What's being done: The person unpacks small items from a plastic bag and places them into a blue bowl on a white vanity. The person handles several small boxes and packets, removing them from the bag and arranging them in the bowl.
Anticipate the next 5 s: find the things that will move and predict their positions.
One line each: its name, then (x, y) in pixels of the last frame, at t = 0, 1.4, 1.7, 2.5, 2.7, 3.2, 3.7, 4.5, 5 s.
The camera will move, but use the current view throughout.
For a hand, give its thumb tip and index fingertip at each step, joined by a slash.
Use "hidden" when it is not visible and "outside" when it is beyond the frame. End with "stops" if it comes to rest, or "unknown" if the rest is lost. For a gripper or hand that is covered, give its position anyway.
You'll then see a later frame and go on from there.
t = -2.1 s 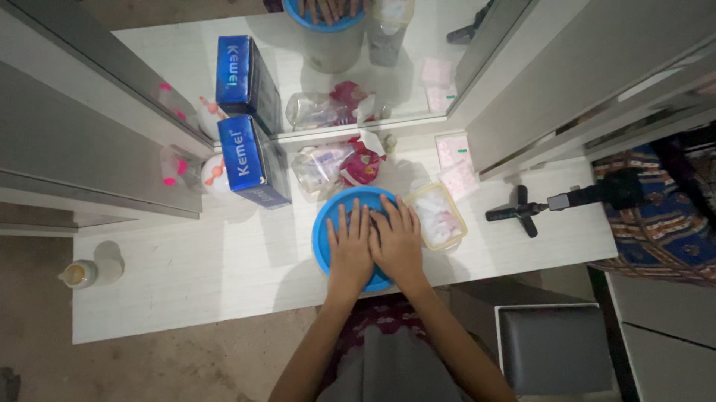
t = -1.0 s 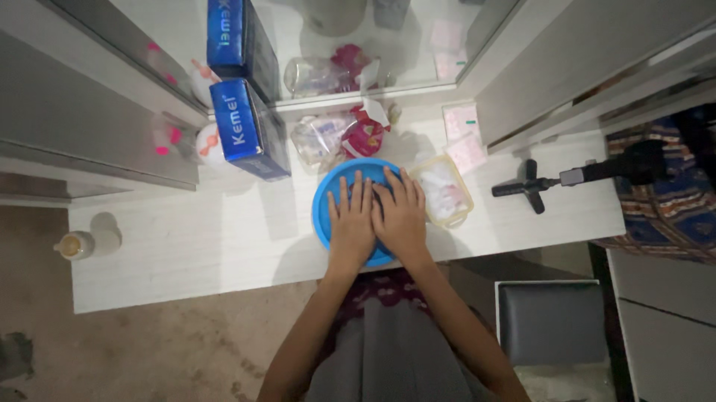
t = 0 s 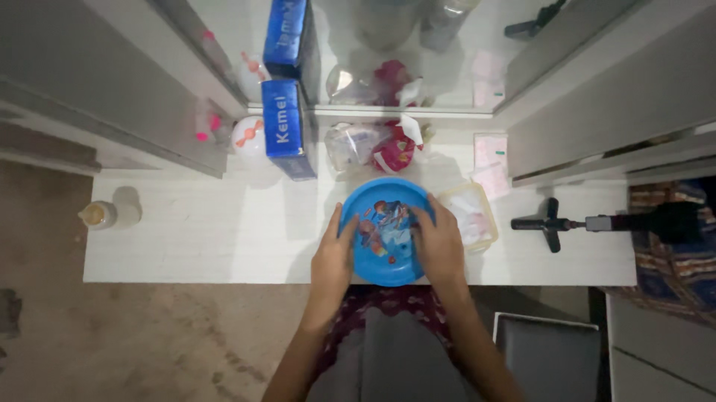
blue cartoon bowl-shaped lid: (387, 231) (269, 238) (278, 236) (285, 231) stops
small clear plastic packet: hidden (374, 219) (374, 219) (374, 219) (357, 211) (324, 223) (267, 231) (275, 223) (275, 223)
small white knotted plastic bag: hidden (337, 243) (337, 243) (337, 243) (337, 243) (337, 243) (337, 243) (333, 221) (263, 222)
left hand: (345, 244)/(354, 215) (250, 271)/(241, 254) (263, 269)/(251, 253) (344, 242)/(343, 210) (328, 240)/(327, 213) (319, 247)/(307, 215) (259, 240)/(247, 225) (325, 247)/(329, 221) (246, 251)/(247, 230)
right hand: (415, 231)/(415, 206) (280, 274)/(273, 264) (285, 270)/(283, 258) (373, 257)/(368, 213) (358, 253)/(354, 217) (327, 245)/(323, 214) (267, 257)/(248, 238) (343, 238)/(343, 220) (279, 246)/(278, 230)

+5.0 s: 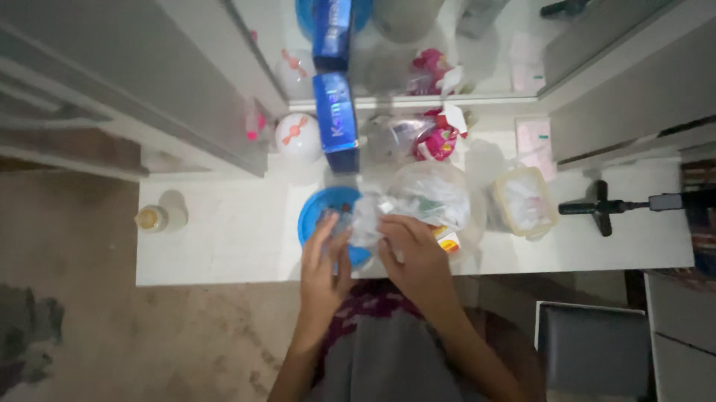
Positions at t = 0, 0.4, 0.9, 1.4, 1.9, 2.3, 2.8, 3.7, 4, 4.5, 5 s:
small white knotted plastic bag: (367, 220) (326, 215) (336, 217) (342, 218) (342, 218) (342, 218) hidden hidden hidden hidden hidden
white plastic bag with green packet: (434, 198) (434, 198) (434, 198) (432, 201) (423, 202) (407, 199) (322, 218) (331, 235) (338, 235) stops
small orange, green and white box: (445, 240) (445, 240) (445, 240) (445, 240) (445, 240) (445, 240) (445, 240) (445, 240) (445, 240) (435, 228) (382, 215)
left hand: (343, 248)/(347, 228) (311, 239)/(290, 211) (321, 243)/(329, 217) (402, 239)/(399, 209) (404, 233)/(400, 202) (361, 235)/(347, 206) (315, 242)/(295, 221) (344, 240)/(342, 213) (410, 240)/(408, 210) (421, 242)/(423, 213) (362, 251)/(359, 225)
right hand: (383, 243)/(383, 228) (333, 230)/(328, 219) (344, 255)/(332, 241) (415, 227)/(426, 189) (422, 214)/(416, 206) (426, 219)/(420, 203) (331, 238)/(319, 224) (357, 244)/(350, 218) (414, 238)/(427, 212) (426, 239)/(439, 220) (379, 242)/(392, 218)

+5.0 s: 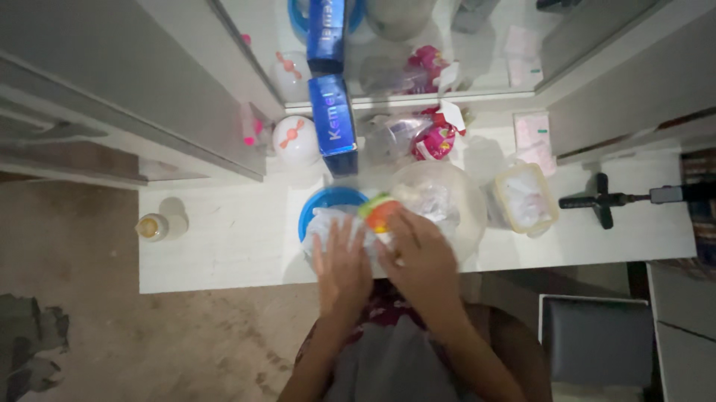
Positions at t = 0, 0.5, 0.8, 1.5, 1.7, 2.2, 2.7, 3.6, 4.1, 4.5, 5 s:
small orange, green and white box: (381, 214) (313, 213) (327, 207) (337, 204) stops
clear plastic bag with small dark item: hidden (412, 200) (412, 200) (425, 200) (435, 197) (431, 207) (398, 214) (323, 236) (324, 228) (325, 227) (312, 231)
left hand: (363, 251)/(359, 225) (310, 251)/(303, 223) (321, 257)/(321, 226) (416, 220)/(418, 196) (433, 212)/(434, 187) (429, 212)/(429, 180) (399, 230)/(384, 190) (302, 235)/(290, 226) (318, 234)/(298, 218) (324, 237)/(291, 224) (309, 248)/(287, 229)
right hand: (379, 242)/(391, 217) (309, 240)/(313, 223) (326, 231)/(329, 212) (427, 206)/(437, 186) (431, 214)/(443, 191) (445, 203)/(442, 194) (416, 238)/(406, 214) (317, 248)/(319, 206) (331, 235)/(322, 216) (333, 239)/(326, 211) (316, 251)/(300, 234)

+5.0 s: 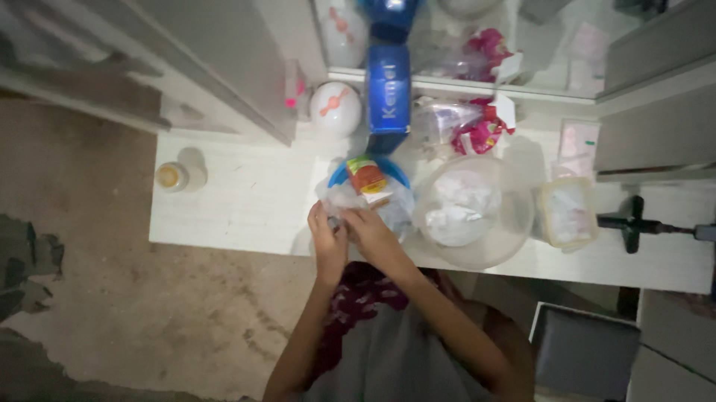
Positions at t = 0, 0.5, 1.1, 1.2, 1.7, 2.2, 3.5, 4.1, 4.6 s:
clear plastic bag with small dark item: (339, 205) (302, 204) (312, 196) stops
small crumpled white plastic bag: (453, 220) (453, 220) (461, 215) (462, 214) (466, 211) (462, 211) (337, 192) (334, 199) (334, 199)
left hand: (342, 224)/(323, 201) (301, 228)/(285, 210) (386, 213)/(385, 187) (420, 215)/(422, 189) (475, 222)/(480, 194) (475, 221)/(481, 193) (349, 232)/(344, 195) (459, 225)/(470, 188) (457, 223)/(477, 186)
right hand: (353, 229)/(340, 210) (311, 239)/(295, 221) (396, 219)/(390, 200) (433, 212)/(433, 195) (465, 224)/(469, 204) (465, 219)/(470, 212) (365, 225)/(357, 205) (461, 227)/(457, 215) (451, 238)/(450, 230)

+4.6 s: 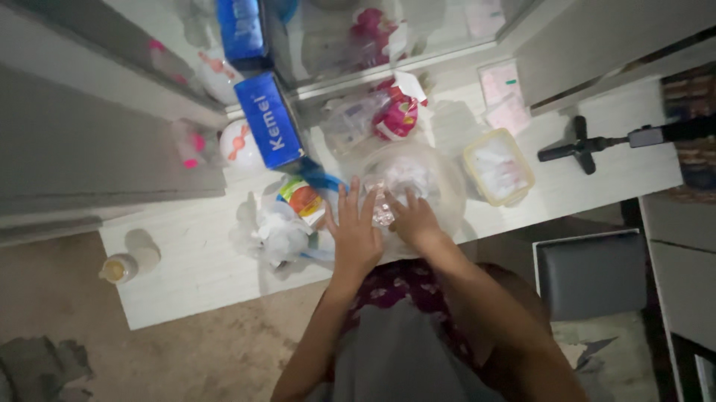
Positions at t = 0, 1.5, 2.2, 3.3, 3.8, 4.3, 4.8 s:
pink foil blister pack: (383, 205) (277, 240) (283, 239) (283, 239) hidden hidden hidden
thin white plastic bag: (407, 188) (407, 188) (382, 206) (339, 208) (290, 225) (289, 234) (289, 234)
left hand: (371, 227)/(372, 187) (284, 272)/(281, 242) (371, 243)/(360, 212) (331, 246)/(310, 220) (266, 262)/(263, 237) (362, 233)/(361, 209) (372, 232)/(380, 201)
right hand: (394, 230)/(393, 221) (303, 284)/(296, 273) (391, 221)/(395, 219) (356, 255)/(344, 238) (294, 262)/(284, 251) (372, 223)/(379, 209) (392, 226)/(400, 220)

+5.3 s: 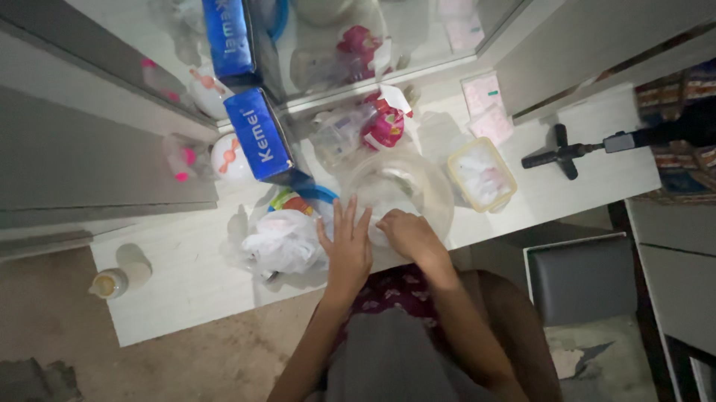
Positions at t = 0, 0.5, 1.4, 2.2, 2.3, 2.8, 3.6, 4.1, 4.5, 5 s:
rounded white plastic bag: (383, 210) (274, 241) (276, 254) (276, 254) (276, 254) hidden hidden hidden hidden hidden
large translucent white plastic bag: hidden (372, 215) (372, 215) (382, 210) (378, 213) (280, 230) (277, 233) (272, 244) (277, 238) (277, 238)
left hand: (364, 235)/(368, 208) (244, 283)/(223, 261) (275, 258)/(265, 244) (363, 247)/(361, 220) (364, 247)/(360, 220) (281, 268)/(241, 247) (293, 239)/(271, 218) (298, 245)/(274, 224) (367, 250)/(359, 215) (362, 260)/(362, 222)
right hand: (380, 225)/(383, 227) (297, 294)/(291, 275) (311, 260)/(308, 252) (381, 231)/(388, 220) (377, 222)/(381, 218) (308, 273)/(306, 252) (297, 243)/(296, 232) (321, 253)/(311, 238) (379, 244)/(376, 231) (385, 237)/(385, 234)

